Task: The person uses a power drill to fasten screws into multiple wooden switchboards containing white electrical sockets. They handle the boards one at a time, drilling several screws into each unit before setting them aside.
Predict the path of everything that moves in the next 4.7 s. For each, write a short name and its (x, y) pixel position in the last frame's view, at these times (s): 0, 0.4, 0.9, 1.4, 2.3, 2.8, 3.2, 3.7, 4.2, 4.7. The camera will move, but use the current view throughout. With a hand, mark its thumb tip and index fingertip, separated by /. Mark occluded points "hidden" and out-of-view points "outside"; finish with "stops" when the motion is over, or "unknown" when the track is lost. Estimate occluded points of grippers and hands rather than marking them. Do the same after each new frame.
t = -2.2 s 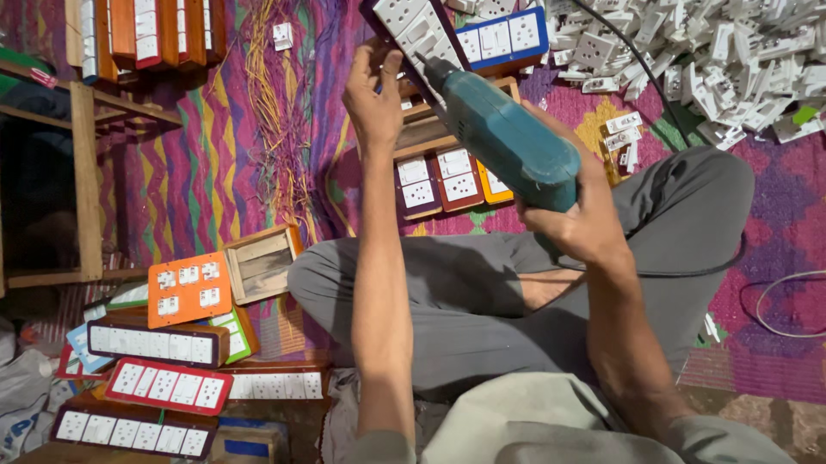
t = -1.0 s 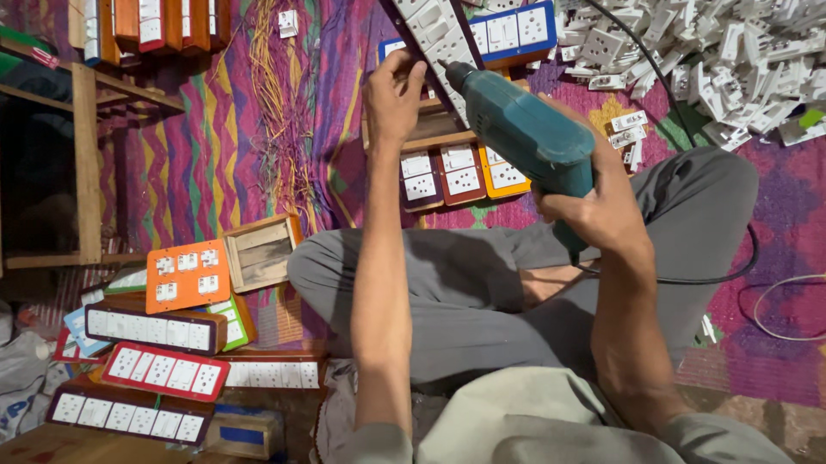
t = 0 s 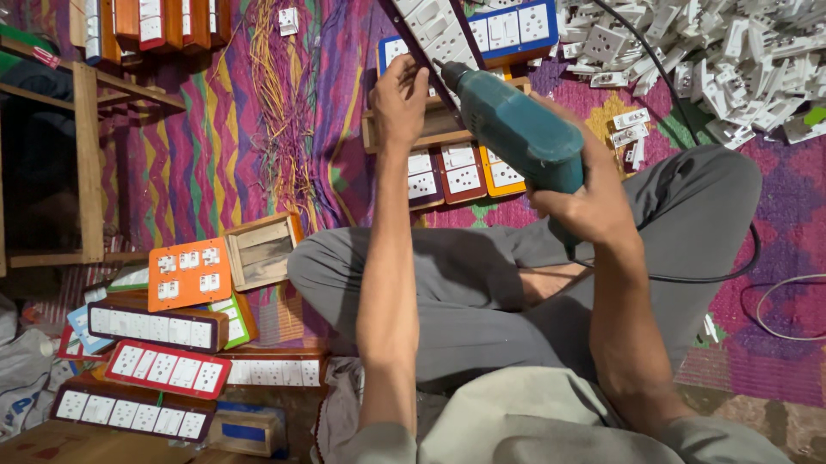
teal power drill: (520, 129) (523, 127) (519, 132) (535, 129) (526, 138) (529, 144) (522, 142) (532, 164) (531, 157) (529, 157)
dark purple socket panel: (436, 28) (438, 39) (447, 45) (446, 46) (451, 55) (447, 56) (458, 61) (455, 65) (462, 73) (463, 75)
left hand: (424, 70)/(420, 60) (434, 80)/(400, 45) (435, 82)/(405, 47) (439, 84)/(407, 64) (448, 90)/(438, 98) (443, 102)/(438, 94) (451, 102)/(436, 81) (455, 113)/(427, 81) stops
right hand: (536, 197)/(534, 100) (545, 200)/(535, 104) (540, 200)/(532, 108) (558, 198)/(545, 101) (548, 198)/(534, 110) (559, 202)/(533, 117) (552, 200)/(530, 117) (561, 215)/(532, 134) stops

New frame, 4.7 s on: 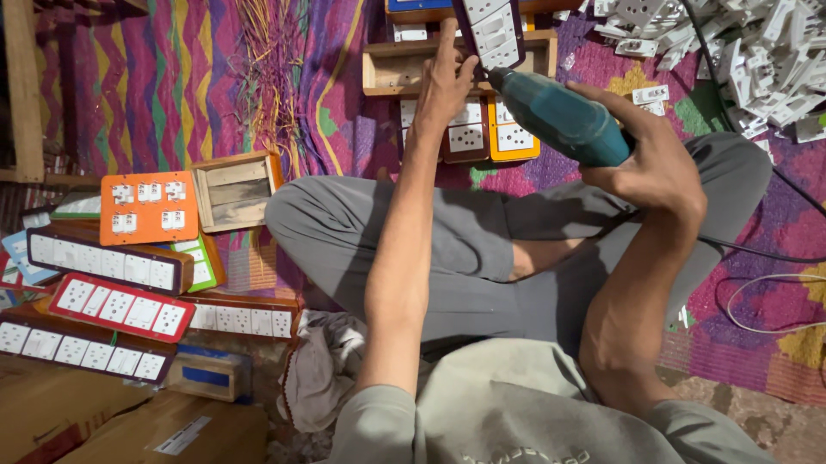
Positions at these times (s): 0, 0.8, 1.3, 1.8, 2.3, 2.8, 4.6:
teal power drill: (564, 116) (570, 119) (690, 133) (667, 87) (665, 61) (652, 48) hidden
dark purple socket panel: (488, 15) (484, 15) (374, 8) (481, 33) (473, 30) (454, 27) outside
long wooden switchboard box: (461, 64) (461, 64) (461, 64) (461, 64) (451, 59) (452, 44) outside
left hand: (474, 57)/(448, 12) (473, 60)/(448, 17) (440, 57)/(398, 41) (541, 63)/(508, 62) (543, 39)/(514, 46) (528, 102)/(484, 58) outside
right hand: (590, 177)/(578, 89) (599, 180)/(582, 90) (704, 191)/(721, 90) (702, 130)/(713, 53) (702, 90)/(703, 18) (678, 80)/(687, 9) (636, 73)/(655, 13)

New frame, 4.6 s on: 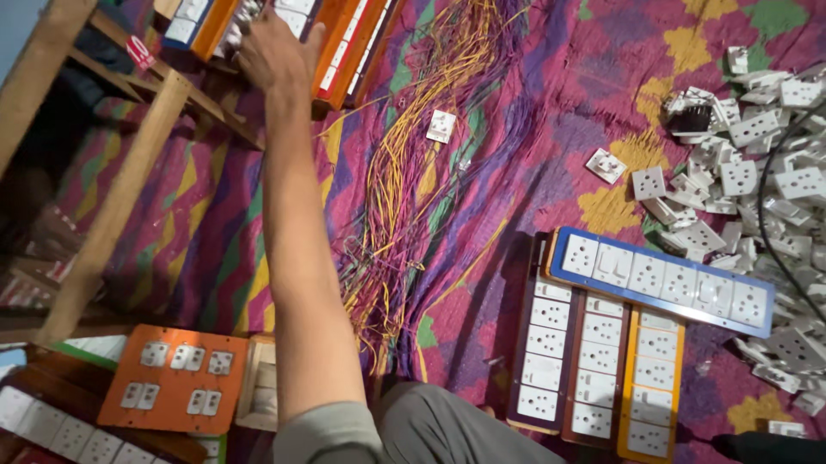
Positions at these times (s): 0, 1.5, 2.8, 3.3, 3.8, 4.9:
blue socket panel: (661, 281) (623, 351) (619, 370) (627, 370) stops
long wooden switchboard box: (652, 296) (586, 334) (595, 336) (601, 336) (607, 339) (617, 364)
left hand: (312, 28)/(259, 19) (663, 385)/(672, 314) (665, 362)/(711, 333) (670, 354)/(694, 339) (666, 359)/(696, 342) (651, 356)/(666, 333)
right hand: (739, 452)/(760, 394) outside outside outside outside outside

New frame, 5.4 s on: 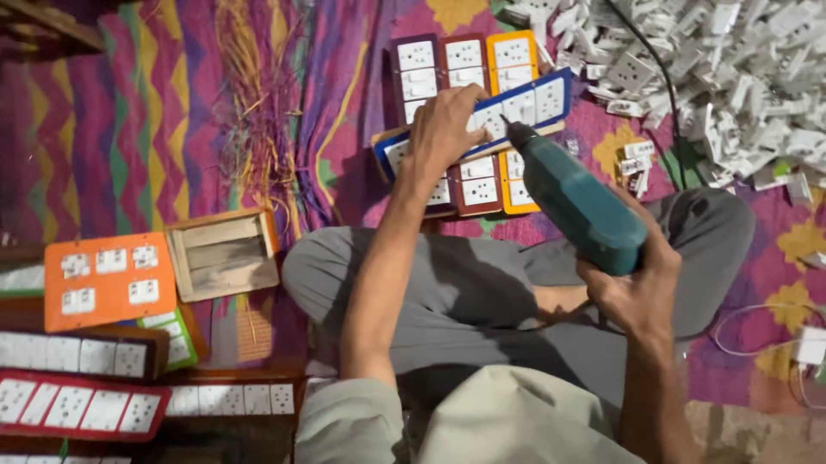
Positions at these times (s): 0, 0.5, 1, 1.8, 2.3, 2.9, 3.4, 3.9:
teal power drill: (581, 204) (573, 204) (565, 200) (540, 205) (544, 203) (532, 220) (558, 216) outside
blue socket panel: (475, 125) (484, 124) (482, 111) (481, 121) (483, 118) (487, 112) (493, 111) (494, 114)
left hand: (488, 133)/(486, 98) (494, 127)/(487, 99) (469, 132)/(462, 93) (469, 135)/(456, 109) (459, 137)/(459, 105) (452, 143)/(435, 114) stops
right hand: (588, 258)/(618, 194) (576, 254)/(604, 184) (570, 259)/(597, 191) (552, 262)/(569, 185) (553, 260)/(571, 183) (550, 283)/(561, 202) (575, 275)/(600, 203) outside

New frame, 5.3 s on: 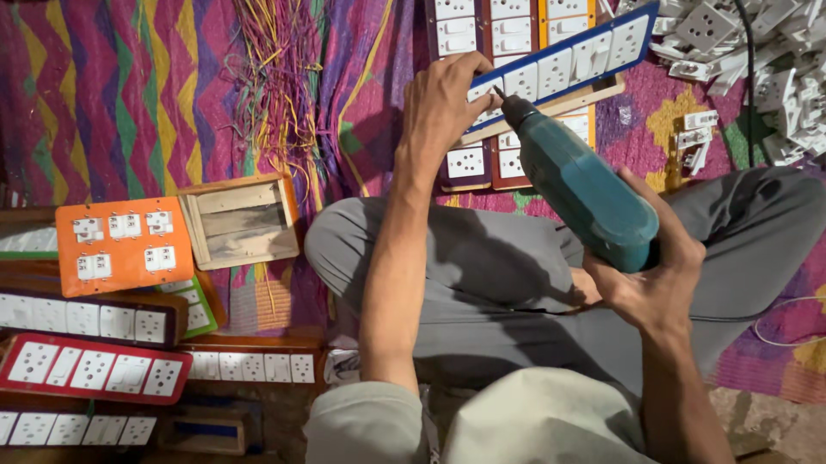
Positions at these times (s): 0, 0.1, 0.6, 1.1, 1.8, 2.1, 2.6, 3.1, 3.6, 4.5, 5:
teal power drill: (587, 187) (583, 187) (581, 188) (574, 198) (572, 195) (712, 195) outside (662, 212) (563, 227) (561, 224) (547, 215)
blue socket panel: (539, 77) (542, 76) (544, 77) (554, 84) (556, 73) (551, 74) (562, 88) (544, 87) (554, 84) stops
left hand: (498, 97)/(485, 69) (498, 96)/(485, 69) (492, 102)/(490, 71) (487, 108)/(486, 81) (468, 107)/(484, 74) (456, 104)/(477, 74) (473, 114)/(468, 98) (448, 114)/(452, 100) (460, 109)/(462, 92) stops
right hand: (591, 248)/(626, 174) (589, 249)/(624, 174) (591, 249)/(619, 170) (583, 261)/(611, 186) (576, 256)/(614, 185) (672, 244)/(719, 192) (648, 208)/(699, 156) (649, 266)/(702, 201) (581, 290)/(596, 210) (574, 281)/(593, 203) (567, 274)/(583, 201)

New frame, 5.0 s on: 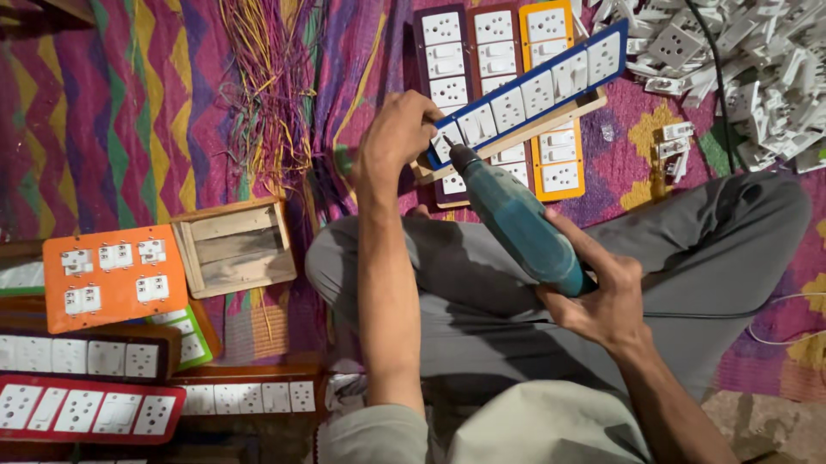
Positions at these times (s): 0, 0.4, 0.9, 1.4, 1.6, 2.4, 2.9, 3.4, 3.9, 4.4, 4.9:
teal power drill: (523, 226) (524, 220) (521, 220) (559, 210) (608, 211) (727, 296) (711, 294) (714, 285) (716, 282) (718, 271) (720, 268)
blue socket panel: (523, 99) (526, 97) (528, 94) (528, 101) (517, 100) (511, 99) (507, 96) (514, 89) (530, 68) (472, 101) (457, 91)
left hand: (433, 126)/(442, 113) (432, 128)/(441, 113) (437, 130)/(440, 112) (437, 135)/(435, 115) (437, 130)/(434, 108) (436, 119)/(430, 104) (432, 120)/(425, 102) (440, 104)/(435, 92) (435, 45)/(429, 47) (382, 47)/(372, 37) (364, 33)/(354, 12)
right hand: (547, 283)/(555, 210) (549, 278)/(555, 204) (544, 280)/(553, 188) (574, 265)/(585, 189) (616, 266)/(627, 203) (723, 365)/(707, 305) (716, 353)/(688, 303) (720, 345)/(694, 295) (721, 338)/(699, 284) (722, 333)/(699, 280) (726, 330)/(703, 274)

